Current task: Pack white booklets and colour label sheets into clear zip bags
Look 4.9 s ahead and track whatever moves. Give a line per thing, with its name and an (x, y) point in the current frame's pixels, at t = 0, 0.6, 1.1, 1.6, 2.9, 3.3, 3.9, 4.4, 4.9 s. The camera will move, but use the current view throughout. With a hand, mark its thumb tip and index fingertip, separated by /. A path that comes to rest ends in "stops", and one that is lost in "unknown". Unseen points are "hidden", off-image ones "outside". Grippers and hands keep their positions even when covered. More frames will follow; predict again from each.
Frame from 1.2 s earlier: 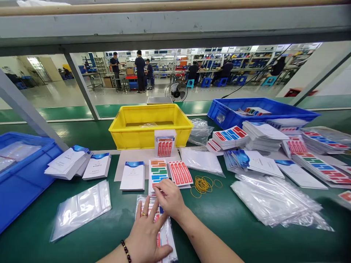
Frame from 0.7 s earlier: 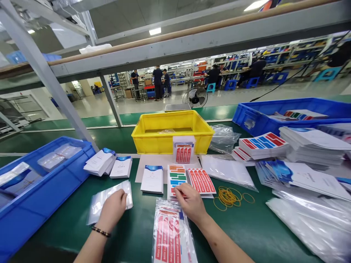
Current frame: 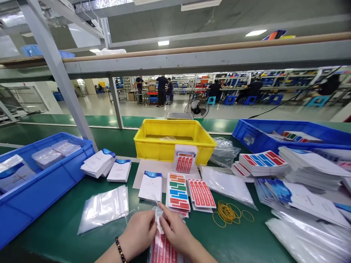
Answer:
clear zip bag: (141, 223) (144, 210) (157, 211) (161, 225) hidden hidden hidden (190, 235) (190, 235)
white booklet with blue top: (151, 186) (151, 186) (151, 186) (151, 186) (167, 220) (168, 222) hidden hidden hidden
multicolour label sheet: (178, 192) (178, 192) (178, 192) (178, 192) (178, 189) (177, 188) (168, 225) stops
left hand: (153, 220)/(153, 227) (164, 207)/(159, 217) (160, 207)/(153, 215) (159, 218)/(160, 223) (161, 212)/(169, 211) (162, 216)/(171, 215) (164, 208)/(170, 212) stops
right hand: (161, 218)/(156, 203) (163, 213)/(163, 221) (162, 216)/(161, 206) (172, 224)/(179, 229) (184, 182)/(182, 178) (182, 182)/(183, 181) (174, 196)/(177, 202) (204, 189)/(209, 194) (201, 189)/(207, 191)

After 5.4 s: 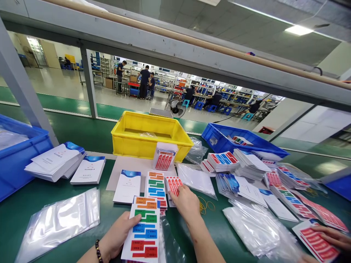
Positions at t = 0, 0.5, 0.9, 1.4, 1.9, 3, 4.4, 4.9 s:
clear zip bag: (172, 245) (172, 245) (172, 245) (172, 245) (172, 245) (146, 250) (138, 251) (133, 259)
red label sheet: (175, 187) (178, 190) (181, 189) (144, 217) (145, 215) (153, 198) (137, 255) (133, 262)
left hand: (146, 214)/(146, 219) (145, 211)/(146, 215) (144, 210)/(145, 214) (143, 209)/(148, 213) (145, 211)/(147, 214) (145, 228)/(146, 238) (143, 215)/(138, 222) (142, 224)/(143, 226)
right hand: (172, 190)/(177, 193) (177, 189)/(183, 188) (190, 183)/(190, 192) (147, 211)/(154, 216) (150, 206)/(153, 211) (169, 189)/(170, 188) (148, 218)/(150, 222) (144, 220)/(146, 229)

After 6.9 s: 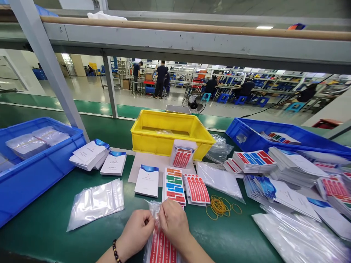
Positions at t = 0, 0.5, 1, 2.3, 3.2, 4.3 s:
clear zip bag: (155, 219) (152, 222) (151, 235) hidden hidden hidden
white booklet with blue top: (148, 180) (148, 180) (147, 179) (169, 225) hidden hidden
multicolour label sheet: (174, 185) (174, 185) (174, 185) (174, 185) (164, 218) (158, 219)
red label sheet: (197, 188) (197, 188) (197, 188) (197, 188) (194, 186) (163, 203)
left hand: (154, 217)/(147, 226) (149, 215)/(152, 219) (143, 229)/(141, 241) (168, 227)/(175, 228) (166, 205)/(167, 212) (155, 193)/(163, 202)
right hand: (162, 207)/(161, 217) (158, 220)/(151, 222) (153, 199)/(149, 196) (180, 177)/(179, 171) (194, 188)/(191, 189) (169, 217)/(160, 210)

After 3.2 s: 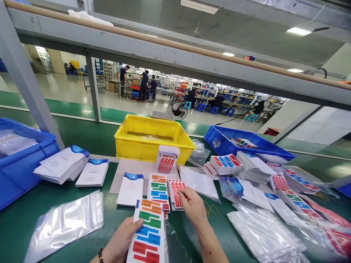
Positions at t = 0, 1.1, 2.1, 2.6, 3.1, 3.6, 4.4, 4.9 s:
clear zip bag: hidden hidden (150, 243) (149, 252) (150, 252) (145, 247) stops
red label sheet: (178, 193) (146, 215) (159, 197) (155, 211) (153, 219) (144, 254) (143, 254) (146, 247)
left hand: (150, 217)/(151, 225) (138, 205)/(147, 214) (149, 238)/(151, 248) (148, 231)/(147, 240) (148, 230)/(147, 238) (146, 221)/(144, 219) (147, 222)/(143, 228) (134, 208)/(136, 203)
right hand: (177, 195)/(175, 196) (153, 230)/(144, 224) (172, 194)/(170, 190) (166, 201)/(163, 196) (161, 207)/(159, 195) (152, 229)/(152, 230) (150, 223)/(152, 228) (149, 224)/(146, 211)

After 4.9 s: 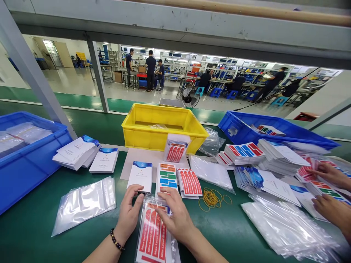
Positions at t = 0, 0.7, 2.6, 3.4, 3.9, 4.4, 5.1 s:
clear zip bag: (154, 232) (149, 237) (149, 237) (149, 237) (149, 237) (149, 237) hidden
red label sheet: (154, 233) (146, 242) (146, 242) (146, 242) (146, 242) (146, 242) hidden
clear zip bag: (86, 205) (86, 205) (136, 205) (151, 211) (152, 227) hidden hidden
white booklet with blue top: (140, 175) (140, 175) (140, 175) (140, 175) (139, 177) (142, 201) (156, 221)
left hand: (143, 194)/(145, 190) (117, 196)/(119, 196) (149, 212)/(151, 221) (148, 227)/(150, 225) (152, 240)/(144, 249) (134, 193)/(149, 202) (150, 231)/(161, 226)
right hand: (158, 209)/(155, 197) outside/(138, 219) unknown

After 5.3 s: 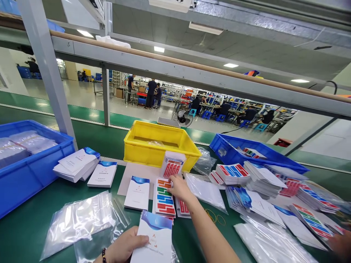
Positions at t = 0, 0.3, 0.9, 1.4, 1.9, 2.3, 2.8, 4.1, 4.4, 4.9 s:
clear zip bag: hidden hidden hidden hidden hidden hidden (171, 238) (157, 245) (155, 256) (151, 248)
multicolour label sheet: (165, 197) (165, 197) (151, 236) (150, 235) (150, 235) (143, 241) (147, 231) hidden hidden hidden
red label sheet: (184, 207) (184, 207) (184, 207) (186, 197) (186, 198) (155, 217) (151, 220) (171, 196) (164, 210) (157, 246)
left hand: (151, 238)/(159, 242) (150, 230)/(155, 236) (151, 217)/(154, 226) (153, 219)/(152, 227) (151, 218)/(151, 227) (143, 210)/(149, 219) (148, 215)/(150, 220) (155, 239)/(153, 249) (154, 237)/(156, 245) (151, 226)/(150, 235)
right hand: (169, 189)/(169, 183) (170, 187)/(169, 184) (162, 205)/(162, 214) (190, 213)/(184, 206) (194, 208)/(185, 203) (160, 231)/(152, 226) (145, 245)/(144, 242) (180, 197)/(179, 194) (171, 203)/(171, 201) (157, 223)/(156, 224)

